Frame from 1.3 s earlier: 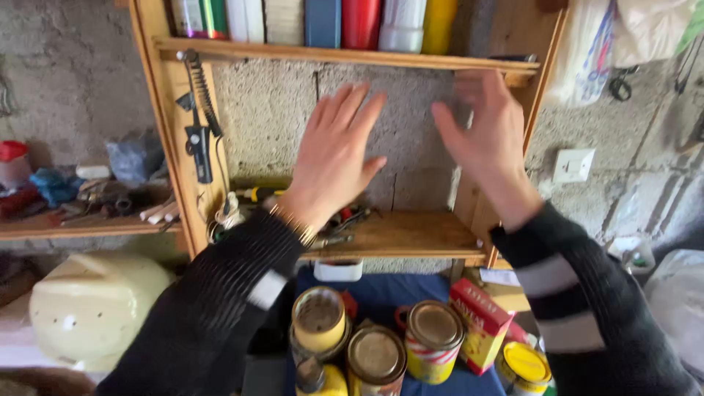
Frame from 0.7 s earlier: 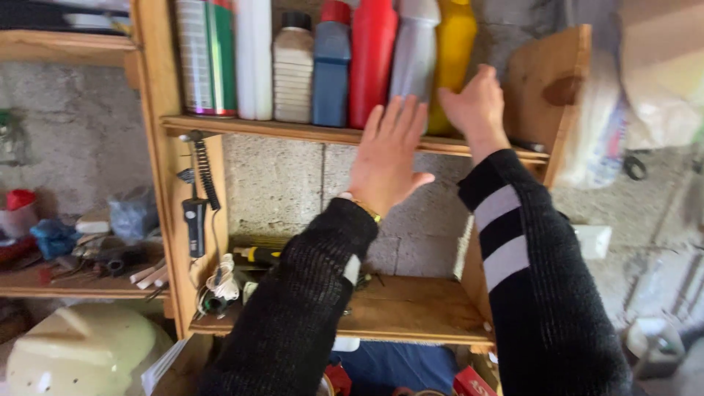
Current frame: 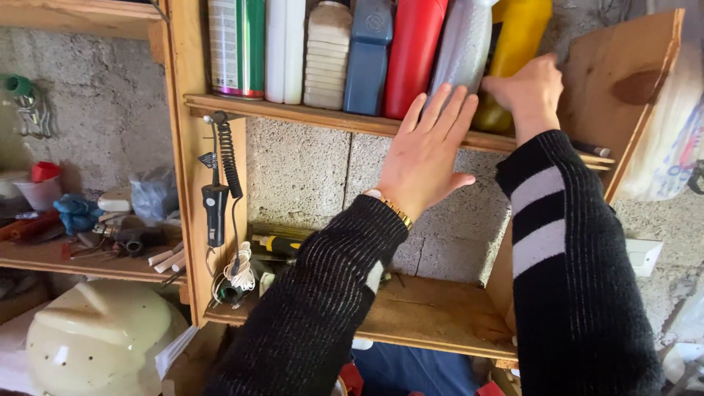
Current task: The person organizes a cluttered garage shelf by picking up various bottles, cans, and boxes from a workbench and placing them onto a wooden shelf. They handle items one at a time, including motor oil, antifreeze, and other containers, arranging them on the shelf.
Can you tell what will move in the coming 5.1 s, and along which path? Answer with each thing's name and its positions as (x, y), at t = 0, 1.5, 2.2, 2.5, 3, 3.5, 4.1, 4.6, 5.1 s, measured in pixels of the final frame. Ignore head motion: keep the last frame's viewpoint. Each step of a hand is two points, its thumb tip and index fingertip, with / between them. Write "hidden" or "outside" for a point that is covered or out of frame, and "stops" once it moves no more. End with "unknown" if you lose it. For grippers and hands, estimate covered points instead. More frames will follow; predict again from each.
large yellow oil bottle with red cap: (514, 57) (517, 387) (424, 364) (415, 373) (411, 383) stops
grey antifreeze bottle: (465, 48) (465, 48) (465, 48) (465, 48) (465, 48) (465, 48) (465, 48) (479, 41) (512, 51)
left hand: (474, 181)/(473, 97) outside/(482, 277) outside/(412, 313) outside/(397, 315) outside/(402, 293) (444, 248)/(434, 156) (402, 191)/(414, 109) (392, 170)/(414, 111) (387, 181)/(415, 110)
right hand: (482, 82)/(541, 68) outside/(558, 368) (427, 389)/(451, 329) outside/(444, 345) outside/(448, 336) (459, 260)/(510, 214) (453, 89)/(509, 63) (445, 73)/(504, 59) (506, 38)/(552, 19)

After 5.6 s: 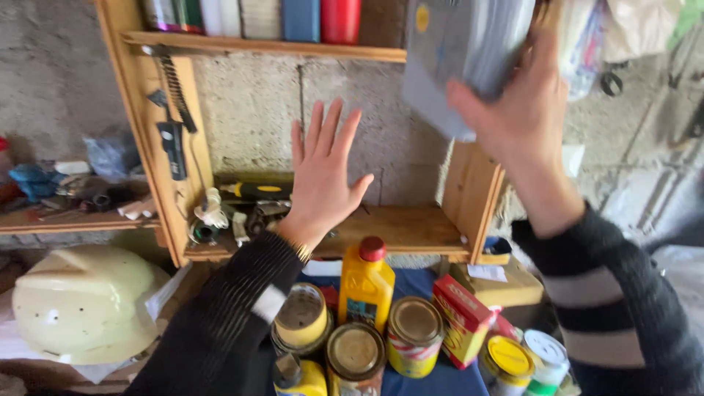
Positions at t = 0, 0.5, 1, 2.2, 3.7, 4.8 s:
grey antifreeze bottle: (464, 57) (452, 301) (424, 355) (428, 364) stops
red oil bottle with black cap: (340, 21) (340, 21) (340, 21) (340, 21) (340, 21) outside
left hand: (372, 179)/(358, 111) (424, 375)/(395, 319) outside/(400, 381) outside (310, 79)/(288, 29) (317, 92)/(282, 42)
right hand: (456, 86)/(518, 52) (456, 384)/(479, 338) outside/(447, 367) outside (333, 28)/outside (351, 28)/outside

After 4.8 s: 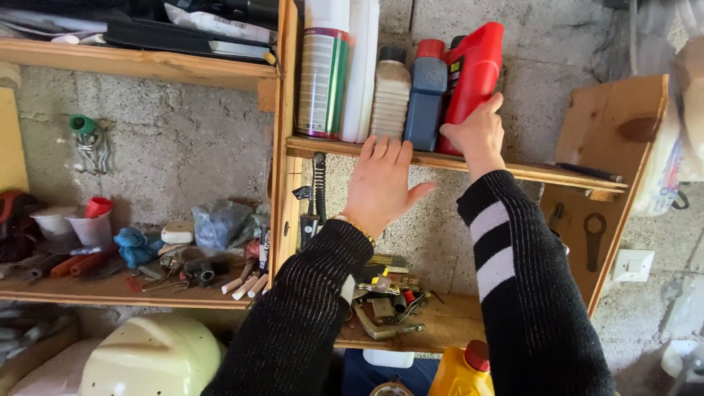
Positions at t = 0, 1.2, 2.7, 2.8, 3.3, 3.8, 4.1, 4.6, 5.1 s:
red oil bottle with black cap: (472, 84) (495, 242) outside outside outside stops
left hand: (434, 189)/(407, 144) (402, 351)/(383, 293) outside outside outside outside/(348, 369) (402, 239)/(403, 200) (420, 142)/(402, 97) (418, 145)/(411, 98)
right hand: (448, 129)/(493, 100) (509, 223)/(545, 217) outside outside outside outside (432, 253)/(466, 223) (420, 141)/(454, 118) (409, 118)/(445, 115)

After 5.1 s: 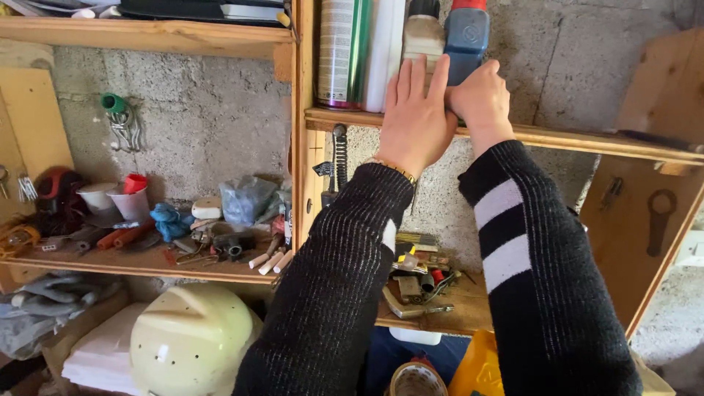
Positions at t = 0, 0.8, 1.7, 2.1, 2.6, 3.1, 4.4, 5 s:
blue oil bottle with red cap: (465, 46) (522, 55) (445, 285) outside outside outside hidden hidden
left hand: (450, 110)/(444, 57) (462, 110)/(444, 59) (420, 322)/(394, 236) outside/(353, 379) outside outside (319, 385)/(293, 332) (427, 173)/(410, 107)
right hand: (441, 80)/(482, 75) (514, 69)/(589, 30) (452, 354)/(464, 276) outside outside outside outside (435, 145)/(475, 107)

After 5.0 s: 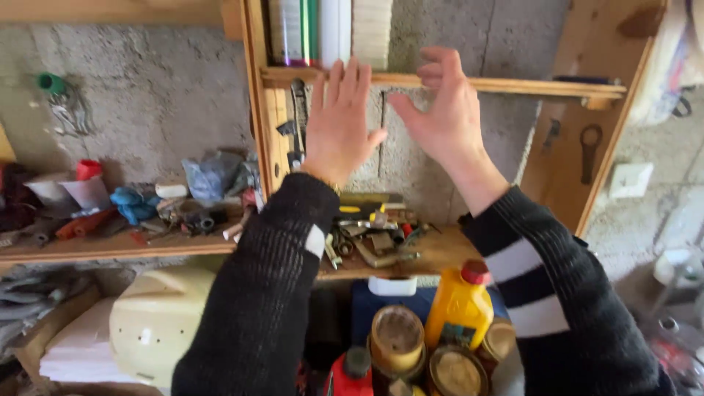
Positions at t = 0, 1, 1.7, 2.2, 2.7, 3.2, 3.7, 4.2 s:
cream bottle with teal label and black cap: (371, 33) (383, 17) outside (437, 132) (290, 318) outside outside outside
left hand: (389, 128)/(366, 62) (366, 128)/(373, 70) (356, 140)/(371, 74) (357, 149)/(346, 112) (292, 368)/(293, 291) outside outside outside
right hand: (392, 95)/(426, 54) (371, 51)/(422, 10) (427, 22)/outside (432, 173)/(483, 92) (325, 368)/(355, 266) outside/(273, 376) outside outside

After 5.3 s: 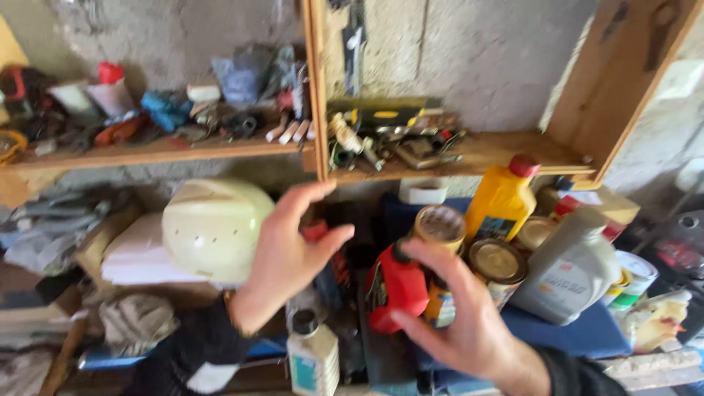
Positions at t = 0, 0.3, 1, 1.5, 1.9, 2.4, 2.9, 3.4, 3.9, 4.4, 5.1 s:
white plastic bottle with red label: outside outside outside outside outside outside hidden (338, 126) (209, 251) (245, 316) (252, 334)
left hand: (350, 229)/(333, 187) (409, 57)/(384, 2) outside outside outside (405, 28)/outside outside (267, 101)/(267, 57) (207, 325)/(189, 286) (250, 351)/(217, 345) (272, 366)/(238, 347)
right hand: (396, 315)/(413, 248) (442, 125)/(489, 38) outside outside outside outside outside (352, 155)/(377, 56) (274, 323)/(292, 228) (320, 354)/(326, 295) (332, 356)/(338, 310)

